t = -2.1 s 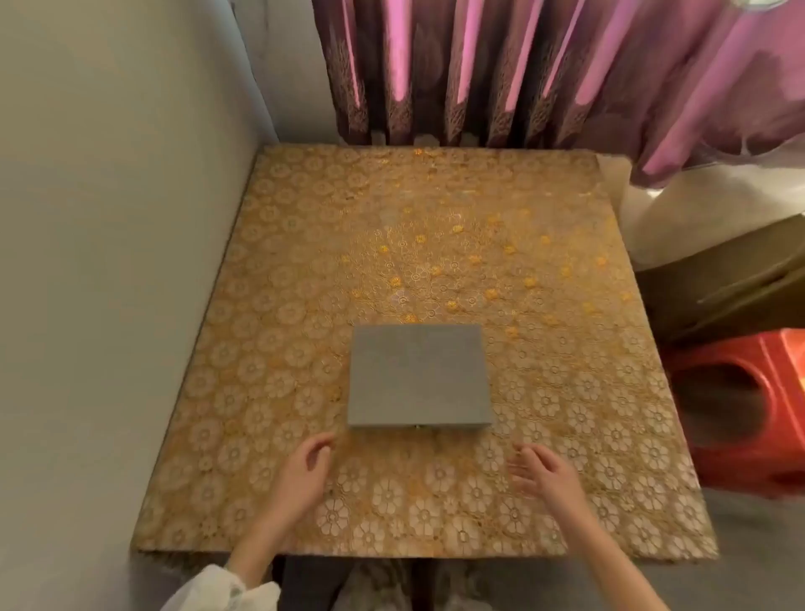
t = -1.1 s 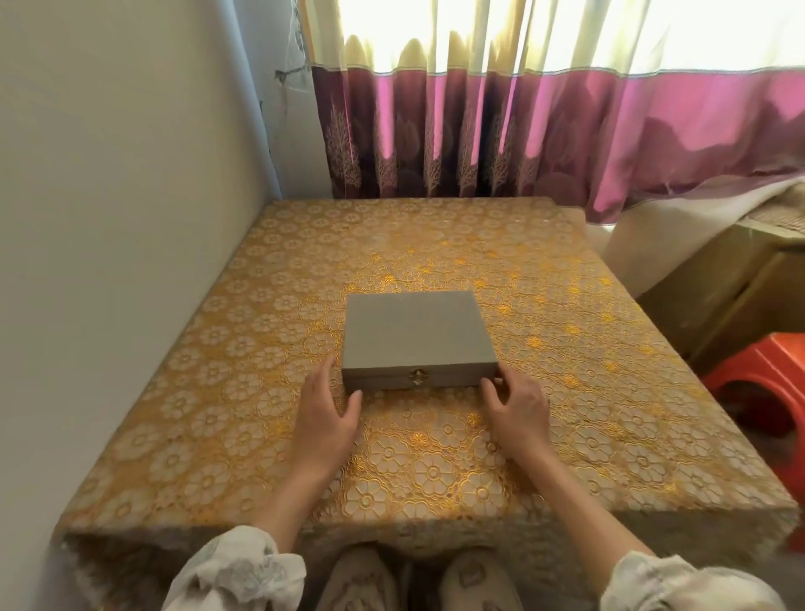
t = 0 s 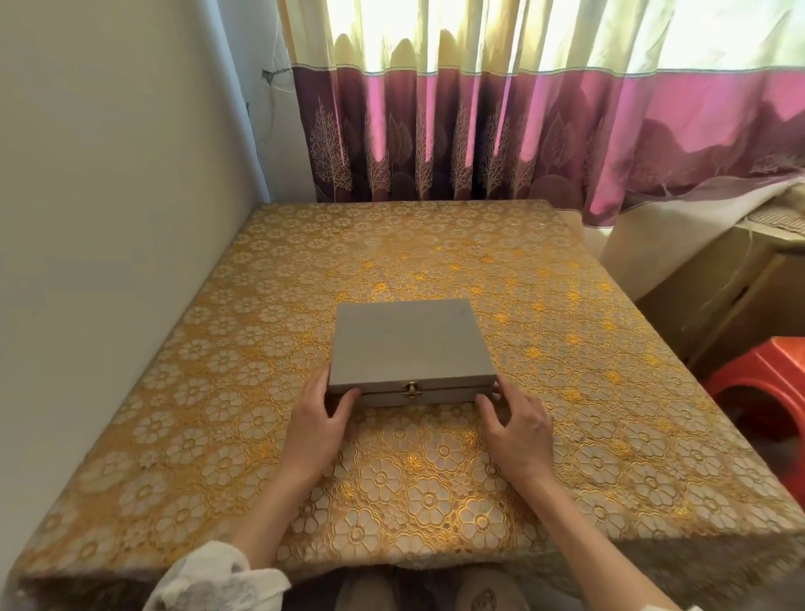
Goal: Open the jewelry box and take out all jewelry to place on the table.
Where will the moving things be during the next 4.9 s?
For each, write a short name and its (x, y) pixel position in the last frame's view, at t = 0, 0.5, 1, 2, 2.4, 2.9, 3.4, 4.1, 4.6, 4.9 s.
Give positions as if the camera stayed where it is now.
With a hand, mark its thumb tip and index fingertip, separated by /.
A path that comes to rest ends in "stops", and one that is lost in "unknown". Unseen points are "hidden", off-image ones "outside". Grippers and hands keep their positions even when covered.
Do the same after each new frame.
grey jewelry box: (411, 350) (411, 346) (409, 309) (404, 310) (401, 312) (408, 312) stops
silver necklace with small round pendant: hidden hidden hidden (381, 252) (380, 258) (379, 241) (369, 237) (344, 305) (286, 426) (231, 436)
left hand: (357, 388)/(331, 355) (343, 339)/(333, 327) (331, 248)/(336, 238) (340, 253)/(336, 231) (335, 257)/(337, 231) (333, 250)/(324, 224) (375, 212)/(379, 199) (345, 290)/(348, 299) (251, 425)/(249, 432) (186, 435)/(187, 439)
right hand: (481, 395)/(493, 367) (481, 353)/(486, 332) (470, 254)/(478, 234) (392, 236)/(390, 235) (383, 235)/(386, 240) (383, 210)/(382, 216) (369, 203)/(369, 206) (353, 289)/(353, 293) (323, 426)/(324, 432) (283, 426)/(277, 431)

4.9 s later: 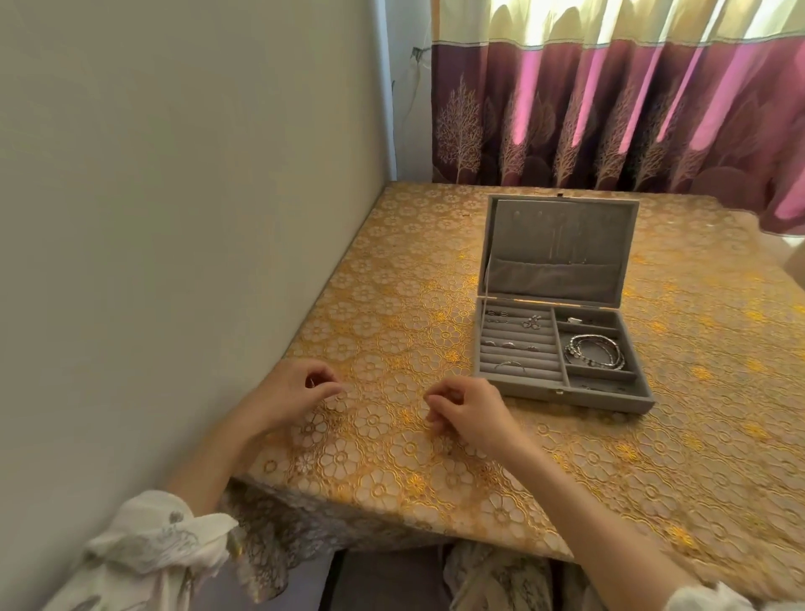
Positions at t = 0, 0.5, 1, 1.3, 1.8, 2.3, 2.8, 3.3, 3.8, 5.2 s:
silver necklace with oval pendant: (556, 237) (556, 237) (556, 237) (556, 237) (556, 237) (556, 237) (553, 250) (559, 235) (609, 208) (599, 262)
left hand: (344, 387)/(344, 391) (323, 375)/(329, 377) (307, 375)/(318, 372) (302, 389)/(316, 374) (414, 359)/(426, 339) (539, 263)/(555, 243) (536, 275)/(548, 275) (540, 273)/(553, 269) (578, 202)/(585, 181) (596, 260)/(598, 275)
right hand: (430, 397)/(424, 400) (428, 391)/(424, 390) (435, 402)/(430, 397) (440, 411)/(434, 397) (521, 359)/(509, 343) (577, 241)/(571, 236) (561, 225)/(565, 227) (582, 198)/(582, 204) (619, 154)/(621, 159) (601, 272)/(605, 272)

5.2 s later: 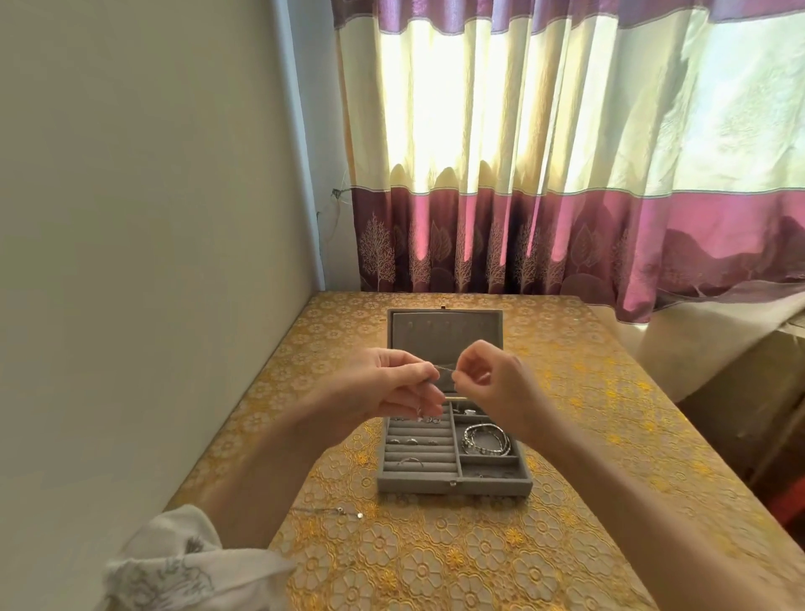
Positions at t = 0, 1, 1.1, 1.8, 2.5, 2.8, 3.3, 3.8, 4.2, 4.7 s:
silver necklace with oval pendant: (444, 370) (393, 459) (393, 462) (378, 452) (269, 524) (264, 530) (266, 534) (273, 514) stops
left hand: (434, 371)/(442, 381) (383, 423)/(396, 420) (387, 423)/(401, 420) (346, 418)/(357, 406) (198, 505)/(210, 500) (192, 503)/(194, 502) (199, 511)/(194, 515) (270, 504)/(266, 474) (407, 405)/(409, 389) (442, 369)/(440, 371)
right hand: (455, 376)/(455, 376) (400, 464)/(393, 480) (403, 465)/(393, 473) (423, 452)/(412, 448) (359, 524)/(355, 519) (357, 535)/(358, 528) (360, 535)/(363, 530) (381, 522)/(375, 508) (451, 409)/(446, 403) (473, 327)/(471, 327)

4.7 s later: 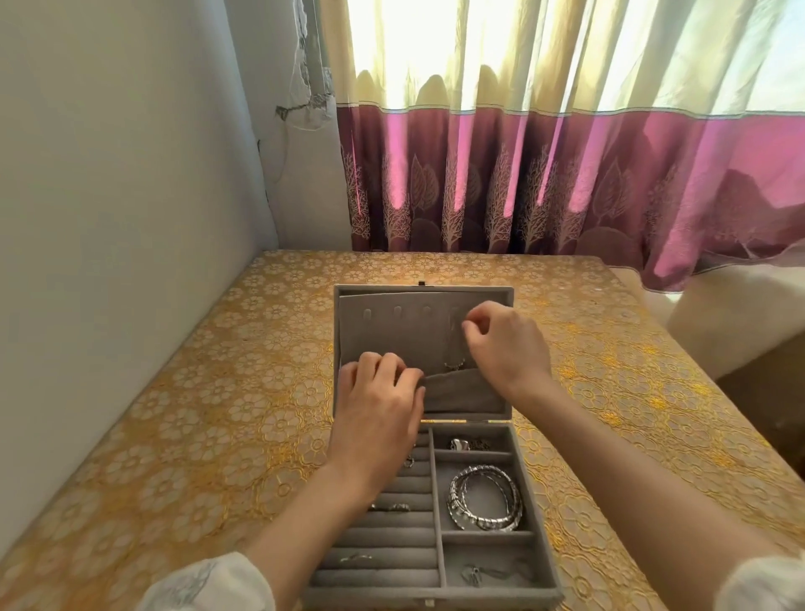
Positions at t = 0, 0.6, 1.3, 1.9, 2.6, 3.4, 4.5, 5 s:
silver necklace with beads and charm: (457, 344) (453, 349) (484, 296) (466, 373) (391, 552) outside outside outside
left hand: (418, 387)/(415, 383) (424, 392)/(416, 395) (418, 366)/(427, 366) (486, 429)/(460, 332) (327, 512)/(338, 534) outside outside outside
right hand: (468, 314)/(465, 314) (458, 309)/(460, 313) (490, 240)/(490, 244) (467, 269)/(491, 291) (435, 503)/(427, 548) outside outside outside

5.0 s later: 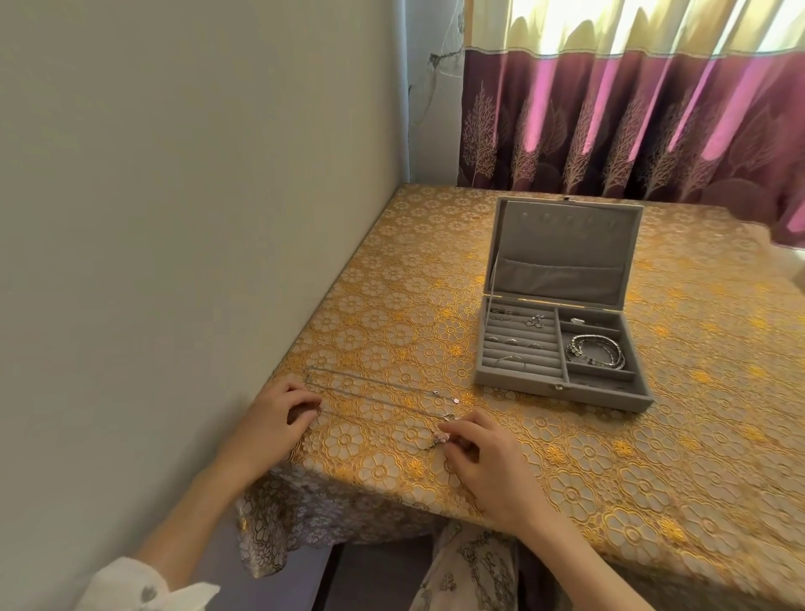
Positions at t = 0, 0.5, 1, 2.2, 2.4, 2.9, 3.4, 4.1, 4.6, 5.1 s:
silver hoop earring: hidden (498, 312) (498, 312) (508, 313) (504, 353) (495, 401) (493, 399) stops
silver hoop earring: hidden (515, 306) (514, 309) (536, 320) (542, 357) (507, 403) stops
left hand: (319, 406)/(324, 394) (464, 346)/(472, 338) (496, 304)/(502, 297) (507, 306)/(508, 306) (503, 345)/(507, 346) (497, 404)/(501, 402) (497, 390)/(500, 389) (494, 387)/(498, 385) (492, 380)/(497, 376) (529, 307)/(536, 303)
right hand: (443, 439)/(434, 418) (537, 347)/(526, 335) (517, 297)/(507, 295) (538, 319)/(534, 317) (544, 357)/(540, 347) (511, 402)/(505, 390) (510, 403)/(506, 393) (502, 405)/(503, 400) (504, 401)/(510, 391) (566, 319)/(558, 315)

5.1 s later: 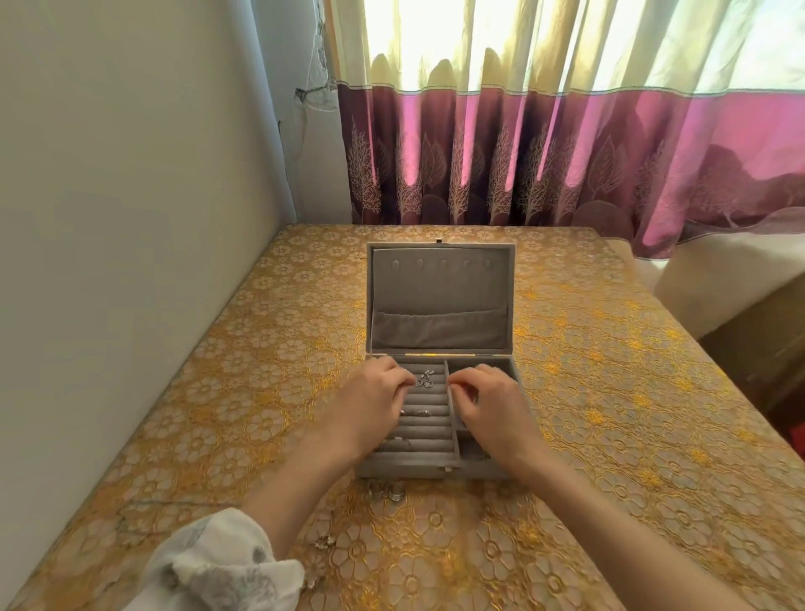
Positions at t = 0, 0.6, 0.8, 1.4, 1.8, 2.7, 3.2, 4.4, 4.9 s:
silver dangling earring: (421, 380) (426, 379) (424, 381) (426, 375) (431, 445) (436, 534) (441, 511) (442, 502) (442, 502)
silver dangling earring: (429, 378) (431, 379) (430, 381) (445, 386) (461, 454) (453, 543) (453, 511) (452, 503) (452, 503)
left hand: (409, 373)/(419, 364) (426, 365)/(434, 354) (426, 363)/(433, 354) (426, 355)/(430, 353) (433, 425)/(432, 424) (440, 508)/(442, 509) (439, 482)/(446, 474) (425, 459)/(436, 444) (379, 374)/(386, 360)
right hand: (452, 380)/(444, 374) (434, 363)/(425, 355) (433, 364)/(427, 359) (448, 379)/(444, 373) (465, 445)/(466, 440) (458, 534)/(451, 530) (459, 490)/(448, 485) (457, 461)/(452, 454) (409, 372)/(401, 366)

